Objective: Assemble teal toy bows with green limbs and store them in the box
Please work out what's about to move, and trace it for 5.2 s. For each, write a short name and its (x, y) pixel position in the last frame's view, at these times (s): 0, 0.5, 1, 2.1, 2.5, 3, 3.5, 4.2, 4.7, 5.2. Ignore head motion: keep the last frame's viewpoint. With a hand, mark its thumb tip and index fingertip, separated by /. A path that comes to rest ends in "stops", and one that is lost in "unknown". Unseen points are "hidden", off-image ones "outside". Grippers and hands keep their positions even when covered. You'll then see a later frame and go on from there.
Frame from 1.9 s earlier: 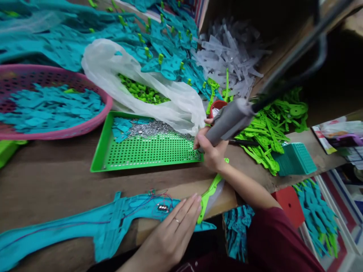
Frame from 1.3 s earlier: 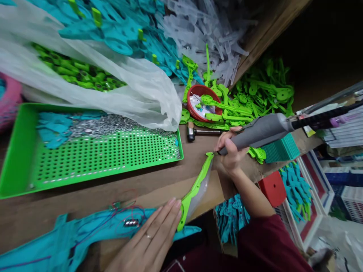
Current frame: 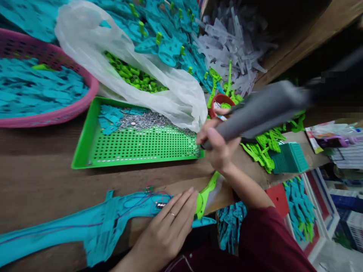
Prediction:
grey electric screwdriver: (255, 113) hidden hidden (288, 216) (269, 251) (280, 153) (239, 121) stops
teal toy bow with green limb: (107, 223) (110, 219) (110, 220) (111, 217) (109, 219) (102, 228) (114, 218) (98, 236) (100, 235) (100, 227)
left hand: (189, 219)/(199, 202) (191, 217)/(199, 202) (190, 219)/(198, 204) (189, 213)/(198, 199) (189, 216)/(199, 198) (177, 234)/(179, 215) (135, 199)/(151, 180) (125, 220)/(125, 207) (120, 207)/(130, 189) (93, 226)/(119, 213)

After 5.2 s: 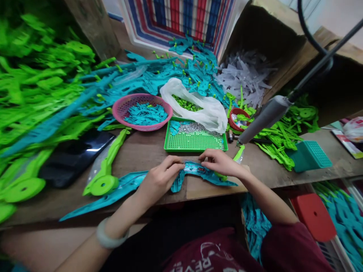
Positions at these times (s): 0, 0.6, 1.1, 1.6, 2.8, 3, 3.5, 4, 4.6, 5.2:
left hand: (178, 169)/(185, 169) (178, 166)/(182, 169) (173, 166)/(174, 169) (185, 163)/(183, 156) (181, 164)/(184, 166) (184, 167)/(187, 164) (180, 178)/(186, 175) (178, 183)/(188, 173) (176, 179)/(184, 175) (184, 173)/(187, 169)
right hand: (202, 161)/(197, 161) (189, 163)/(180, 160) (202, 165)/(201, 170) (193, 160)/(188, 158) (188, 172)/(182, 170) (189, 167)/(181, 165) (190, 163)/(188, 166) (184, 164)/(184, 167) (186, 167)/(181, 168) (193, 167)/(193, 170)

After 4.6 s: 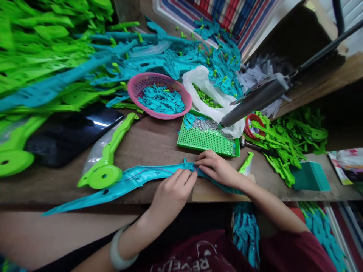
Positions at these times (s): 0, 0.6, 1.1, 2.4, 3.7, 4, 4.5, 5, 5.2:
teal toy bow with green limb: (184, 172) (186, 171) (187, 172) (190, 171) stops
left hand: (189, 179)/(196, 176) (198, 175)/(200, 169) (199, 169)/(198, 171) (200, 167)/(199, 171) stops
right hand: (199, 167)/(193, 167) (204, 168)/(204, 172) (205, 168)/(204, 172) (206, 172)/(201, 174) (207, 175)/(201, 174) (208, 179)/(201, 176) (207, 178)/(201, 176) (206, 175)/(200, 175) (206, 175)/(199, 176)

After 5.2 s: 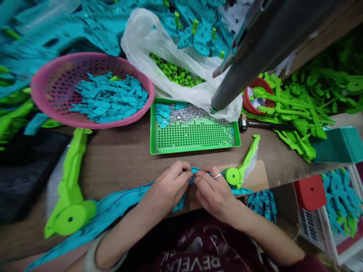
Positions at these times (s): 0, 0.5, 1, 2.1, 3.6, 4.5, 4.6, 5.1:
left hand: (188, 177)/(194, 179) (188, 178)/(190, 181) (189, 184)/(192, 181) (188, 184)/(193, 180) (187, 187)/(194, 177) (199, 191)/(198, 179) (203, 192)/(204, 178) (199, 183)/(197, 179)
right hand: (198, 184)/(190, 188) (209, 180)/(206, 175) (215, 172)/(210, 172) (210, 176)/(212, 176) (209, 176)/(207, 177) (225, 206)/(220, 192) (221, 207)/(219, 190) (218, 202)/(218, 188)

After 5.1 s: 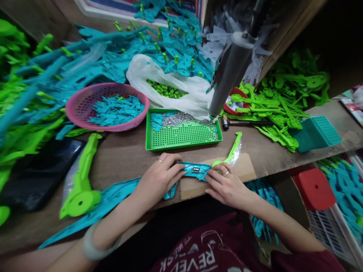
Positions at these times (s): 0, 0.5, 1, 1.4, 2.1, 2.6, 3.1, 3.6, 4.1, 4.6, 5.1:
teal toy bow with green limb: (171, 175) (171, 174) (170, 175) (167, 174) (166, 176) (166, 175) (167, 174) (162, 178) stops
left hand: (185, 170)/(185, 169) (184, 176)/(184, 172) (174, 177)/(183, 175) (173, 184)/(184, 175) (201, 177)/(202, 170) (200, 174)/(199, 173) (200, 174)/(200, 172) (183, 187)/(185, 177) (176, 185)/(181, 176) (174, 183)/(180, 176) (175, 193)/(179, 184)
right hand: (205, 190)/(205, 179) (208, 188)/(206, 180) (207, 189)/(207, 179) (209, 188)/(203, 177) (208, 189)/(203, 180) (208, 187)/(202, 181) (205, 193)/(202, 182) (204, 190)/(203, 180) (187, 186)/(187, 175) (184, 188)/(186, 178) (181, 186)/(180, 175)

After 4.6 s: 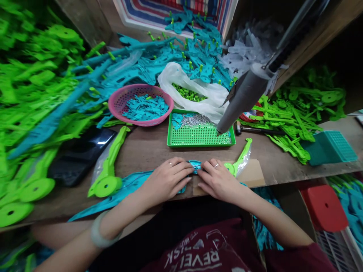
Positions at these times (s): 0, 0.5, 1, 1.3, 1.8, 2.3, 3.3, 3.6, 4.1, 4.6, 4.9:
left hand: (190, 178)/(194, 172) (190, 187)/(193, 179) (192, 184)/(196, 175) (196, 180)/(196, 169) (160, 182)/(165, 170) (143, 187)/(153, 178) (144, 190)/(154, 180) (151, 188)/(156, 178) (141, 192)/(140, 183) (148, 185)/(148, 179) (149, 184)/(148, 183)
right hand: (197, 184)/(199, 176) (195, 182)/(194, 172) (197, 185)/(191, 173) (213, 177)/(212, 174) (217, 189)/(215, 181) (159, 178)/(159, 175) (158, 175)/(162, 178) (164, 180)/(164, 179) (171, 182)/(168, 183) (170, 181)/(167, 181) (168, 173)/(168, 177)

